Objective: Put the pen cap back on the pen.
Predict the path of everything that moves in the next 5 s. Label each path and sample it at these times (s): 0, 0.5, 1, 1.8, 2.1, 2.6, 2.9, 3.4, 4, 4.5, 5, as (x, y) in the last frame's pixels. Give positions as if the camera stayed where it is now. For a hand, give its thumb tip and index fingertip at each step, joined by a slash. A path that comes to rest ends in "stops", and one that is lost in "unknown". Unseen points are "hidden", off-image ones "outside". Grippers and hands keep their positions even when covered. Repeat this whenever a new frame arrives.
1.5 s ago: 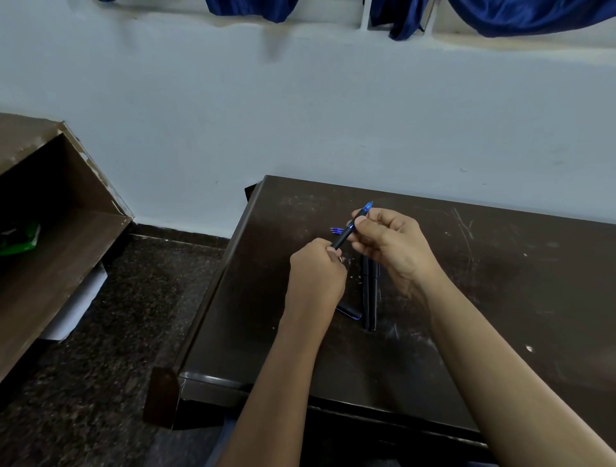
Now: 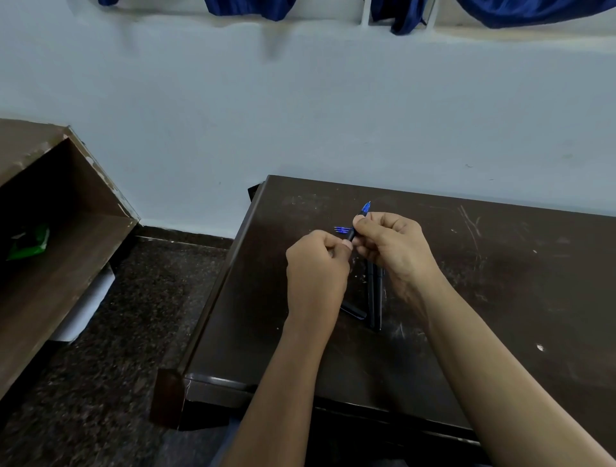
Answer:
black pen with blue tip: (348, 240) (344, 245) (348, 239) (364, 244) (362, 242) (358, 241) (335, 242) (333, 251) (348, 257) stops
black pen cap: (354, 311) (354, 311) (354, 311) (354, 311) (354, 311) (354, 311) (360, 290) (369, 255) (373, 248) (376, 253) (365, 241)
left hand: (343, 236)/(342, 242) (351, 242)/(345, 245) (341, 237)/(358, 251) (356, 237)/(372, 255) (356, 236)/(372, 255) (348, 241)/(362, 256) (326, 243)/(335, 254) (327, 262)/(332, 260) (340, 262)/(353, 265) (346, 271)/(347, 264) (349, 259)/(343, 260)
right hand: (354, 218)/(351, 234) (348, 220)/(352, 234) (358, 214)/(349, 214) (373, 215)/(358, 207) (375, 217)/(353, 210) (365, 217)/(355, 228) (346, 294)/(350, 272) (377, 257)/(369, 251) (379, 244)/(364, 240) (380, 251)/(362, 244) (393, 276)/(401, 255)

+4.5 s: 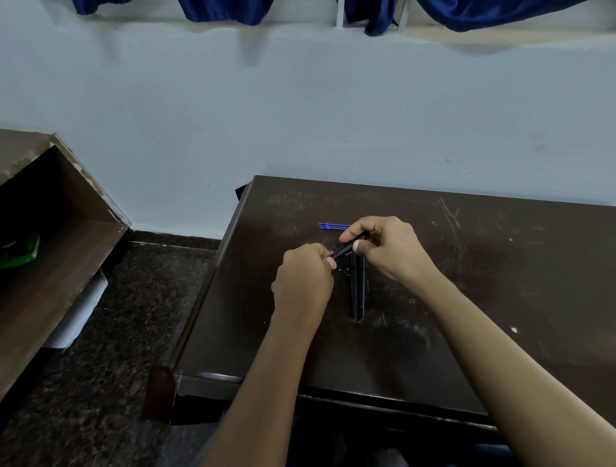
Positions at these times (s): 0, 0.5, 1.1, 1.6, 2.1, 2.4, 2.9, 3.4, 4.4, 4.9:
black pen with blue tip: (333, 256) (332, 252) (341, 268) (346, 270) (324, 267) (320, 267) (320, 266) (325, 254) (315, 277) (315, 277)
black pen cap: (352, 245) (343, 234) (343, 256) (348, 255) (323, 253) (319, 252) (318, 252) (325, 249) (318, 254) (318, 254)
capped black pen: (354, 283) (354, 283) (354, 283) (354, 280) (330, 276) (326, 276) (326, 276) (329, 281) (323, 278) (323, 278)
capped black pen: (361, 284) (361, 284) (361, 274) (361, 273) (337, 271) (333, 270) (333, 270) (333, 280) stops
bunch of blue pen refills: (337, 227) (337, 227) (337, 227) (337, 227) (337, 227) (337, 227) (337, 227) (351, 228) (415, 280) (421, 285)
left hand: (327, 264)/(328, 257) (330, 252)/(325, 253) (341, 267)/(332, 261) (346, 267)/(337, 258) (320, 268)/(312, 257) (316, 268)/(307, 256) (316, 266)/(306, 256) (323, 250)/(314, 248) (406, 286)/(401, 267) (405, 288)/(411, 263)
right hand: (359, 243)/(342, 237) (374, 267)/(382, 247) (358, 276)/(372, 246) (357, 274)/(370, 247) (332, 273)/(343, 246) (327, 273)/(340, 246) (327, 271)/(339, 246) (373, 233)/(365, 220) (411, 286)/(413, 281) (418, 288)/(415, 284)

